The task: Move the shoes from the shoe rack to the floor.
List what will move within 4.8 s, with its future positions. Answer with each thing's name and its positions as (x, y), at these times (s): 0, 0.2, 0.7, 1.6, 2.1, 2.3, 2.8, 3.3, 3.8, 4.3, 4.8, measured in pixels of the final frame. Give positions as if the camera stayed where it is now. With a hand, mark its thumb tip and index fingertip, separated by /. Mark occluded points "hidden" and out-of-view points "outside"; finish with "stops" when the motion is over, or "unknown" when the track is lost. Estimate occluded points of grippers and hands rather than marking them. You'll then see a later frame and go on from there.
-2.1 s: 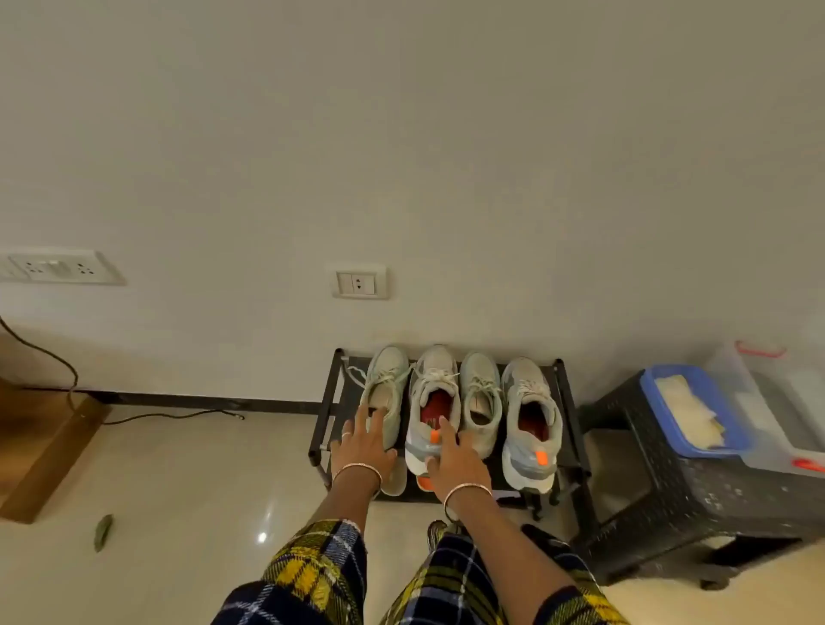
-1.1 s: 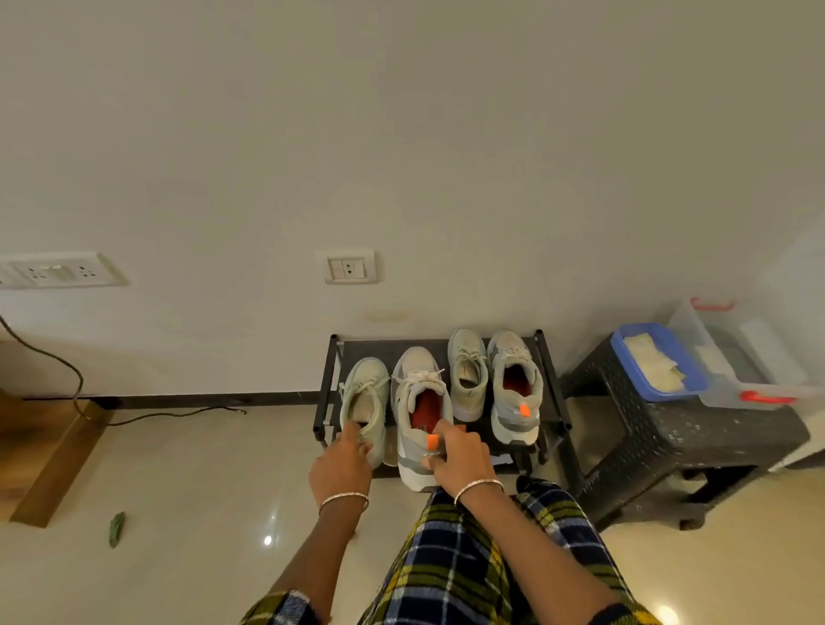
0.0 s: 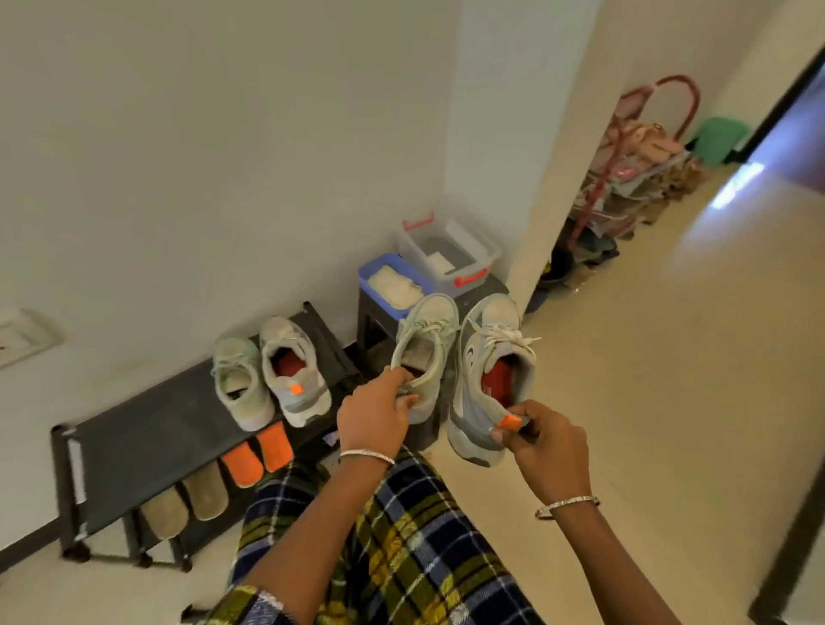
pale green sneaker: (424, 350) (472, 364) (486, 421) (473, 443) stops
grey sneaker with orange heel tab: (491, 376) (524, 395) (505, 448) (501, 456) (502, 467) stops
pale green sneaker: (241, 383) (241, 383) (241, 383) (241, 383) (241, 383) (241, 383) (241, 383) (237, 375) (237, 351) (436, 339) (552, 432)
grey sneaker with orange heel tab: (294, 371) (294, 371) (294, 371) (294, 371) (294, 371) (294, 371) (294, 371) (288, 366) (296, 334) (499, 362) (589, 474)
left hand: (412, 390)/(409, 377) (461, 385)/(459, 371) (481, 427)/(478, 417) (442, 468)/(450, 459) (425, 421)/(424, 414) (409, 406)/(410, 401) (264, 416)/(248, 403) (255, 408)/(240, 404) (249, 398)/(240, 398) (432, 380)/(421, 372) (536, 443)/(532, 434)
right hand: (493, 430)/(505, 427) (520, 438)/(530, 432) (498, 467)/(507, 463) (478, 488)/(487, 487) (459, 466)/(465, 473) (433, 438)/(432, 446) (306, 424)/(311, 375) (286, 397)/(295, 378) (298, 386)/(312, 375) (481, 429)/(513, 428) (570, 499)/(593, 507)

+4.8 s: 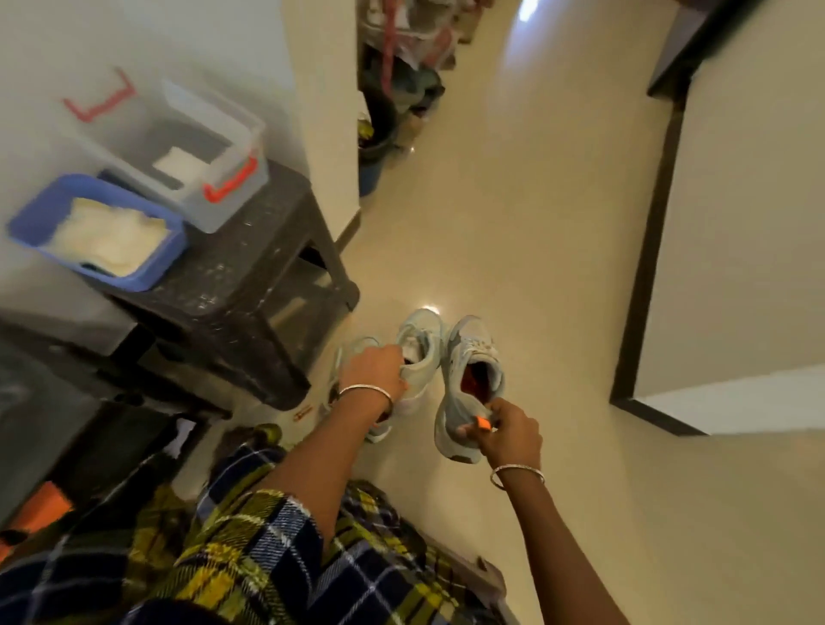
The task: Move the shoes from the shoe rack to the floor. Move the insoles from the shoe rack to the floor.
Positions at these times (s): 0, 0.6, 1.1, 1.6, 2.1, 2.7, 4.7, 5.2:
pale green sneaker: (418, 354) (433, 385) (432, 394) (427, 398) (430, 403) (430, 403) hidden hidden
grey sneaker with orange heel tab: (469, 384) (470, 407) (465, 409) (463, 413) (471, 413) (471, 413) hidden hidden
orange insole: (8, 584) (8, 584) (8, 584) (8, 584) (8, 584) (8, 584) outside outside
orange insole: (41, 508) (41, 508) (41, 508) (41, 508) (41, 508) (41, 508) (31, 552) outside
left hand: (404, 378)/(397, 367) (422, 412)/(422, 409) (412, 420)/(416, 423) (409, 438)/(413, 421) (356, 398)/(353, 389) (20, 539)/(22, 495) outside outside
right hand: (456, 426)/(481, 422) (460, 434)/(474, 436) (455, 456)/(459, 457) (450, 464)/(455, 463) (397, 426)/(395, 435) (203, 418)/(193, 402) (53, 556)/(73, 544) outside

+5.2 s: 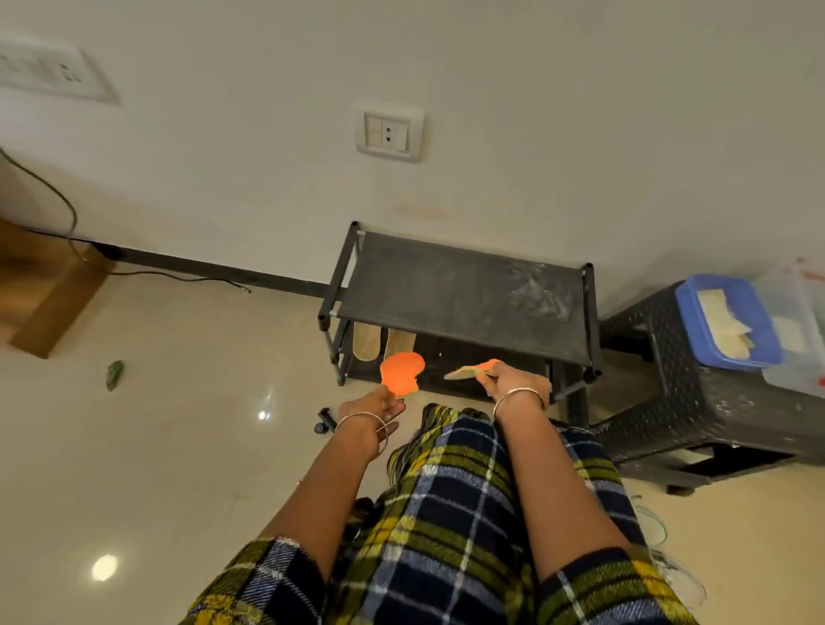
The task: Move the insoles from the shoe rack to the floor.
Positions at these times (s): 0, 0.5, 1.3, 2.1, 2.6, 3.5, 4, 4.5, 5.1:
orange insole: (401, 372) (284, 418) (202, 441) (237, 459) (249, 457) stops
orange insole: (473, 370) (375, 359) (235, 382) (262, 418) stops
beige insole: (366, 341) (366, 341) (366, 341) (366, 341) (366, 341) (366, 341) (366, 346) (345, 354) (191, 461)
beige insole: (400, 343) (400, 343) (400, 343) (400, 343) (400, 343) (400, 343) (398, 355) (383, 340) (247, 384)
left hand: (389, 391)/(392, 396) (242, 450)/(258, 453) (212, 468)/(216, 464) (270, 485)/(260, 485) (275, 491)/(280, 484) (346, 372)/(355, 373) (363, 356)/(363, 359) (333, 386)/(337, 385) (190, 522)/(195, 517)
right hand: (489, 370)/(495, 368) (388, 354)/(395, 355) (256, 374)/(256, 368) (303, 427)/(302, 420) (309, 444)/(309, 439) (402, 379)/(397, 383) (399, 370)/(397, 374) (381, 355)/(378, 357) (265, 386)/(265, 394)

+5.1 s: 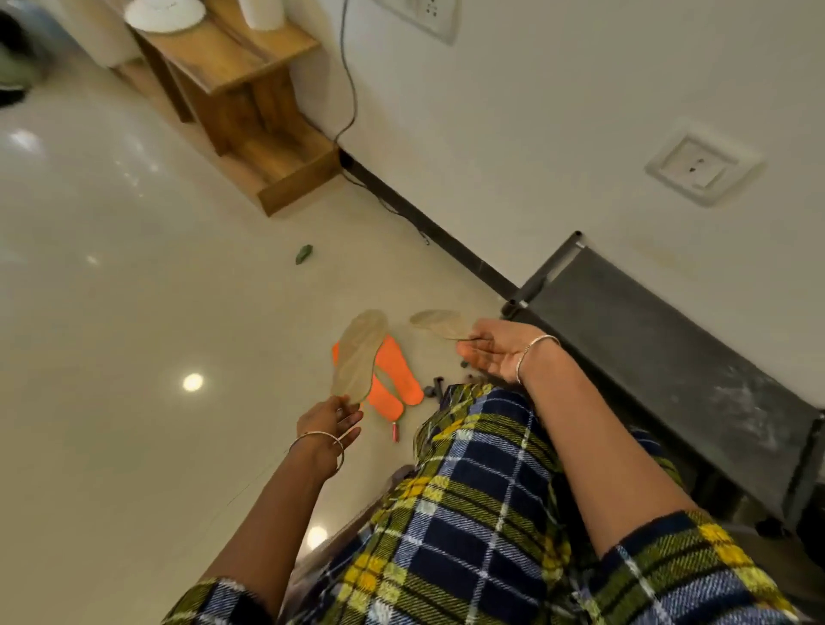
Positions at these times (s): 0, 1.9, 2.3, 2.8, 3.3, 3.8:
beige insole: (358, 356) (310, 406) (310, 406) (310, 406) (310, 406) hidden
beige insole: (445, 323) (335, 385) stops
left hand: (344, 402)/(350, 401) (321, 430)/(325, 426) (334, 397)/(340, 390) (476, 364)/(492, 359) outside outside
right hand: (466, 335)/(465, 341) (370, 363)/(369, 358) (404, 313)/(396, 313) (576, 350)/(566, 344) outside outside

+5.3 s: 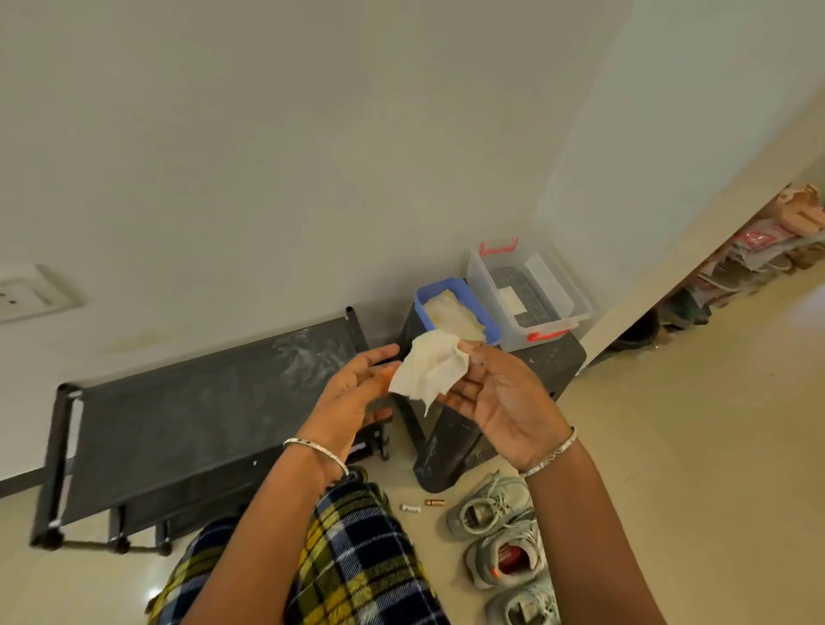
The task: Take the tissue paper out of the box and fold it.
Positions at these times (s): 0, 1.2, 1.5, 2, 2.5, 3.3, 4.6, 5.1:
white tissue paper: (429, 367) outside outside outside outside outside outside outside
left hand: (395, 367)/(400, 352) outside outside outside outside outside outside outside
right hand: (462, 347)/(446, 344) outside outside outside outside outside outside outside

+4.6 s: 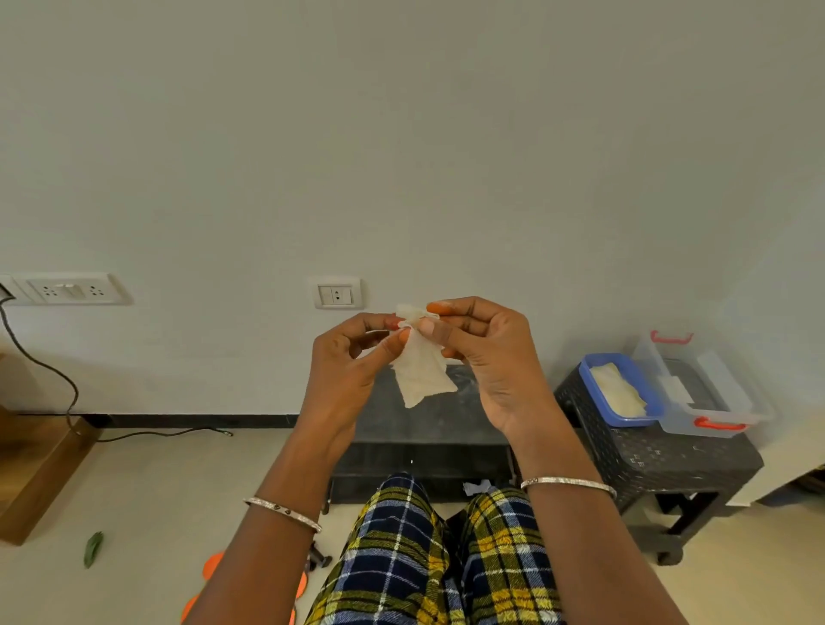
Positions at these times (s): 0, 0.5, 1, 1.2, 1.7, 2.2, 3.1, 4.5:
white tissue paper: (418, 357) (392, 345) (371, 381) (387, 369) (395, 339) (408, 367) (390, 382) (246, 434)
left hand: (404, 332)/(405, 317) (375, 285)/(369, 285) (355, 341)/(355, 347) (368, 348)/(369, 356) (374, 342)/(364, 308) (367, 353)/(372, 338) (375, 365)/(357, 344) (256, 430)/(226, 411)
right hand: (429, 322)/(434, 308) (434, 294)/(430, 294) (391, 380)/(388, 367) (404, 355)/(400, 348) (414, 350)/(412, 318) (430, 349)/(421, 336) (401, 372)/(411, 354) (267, 471)/(260, 370)

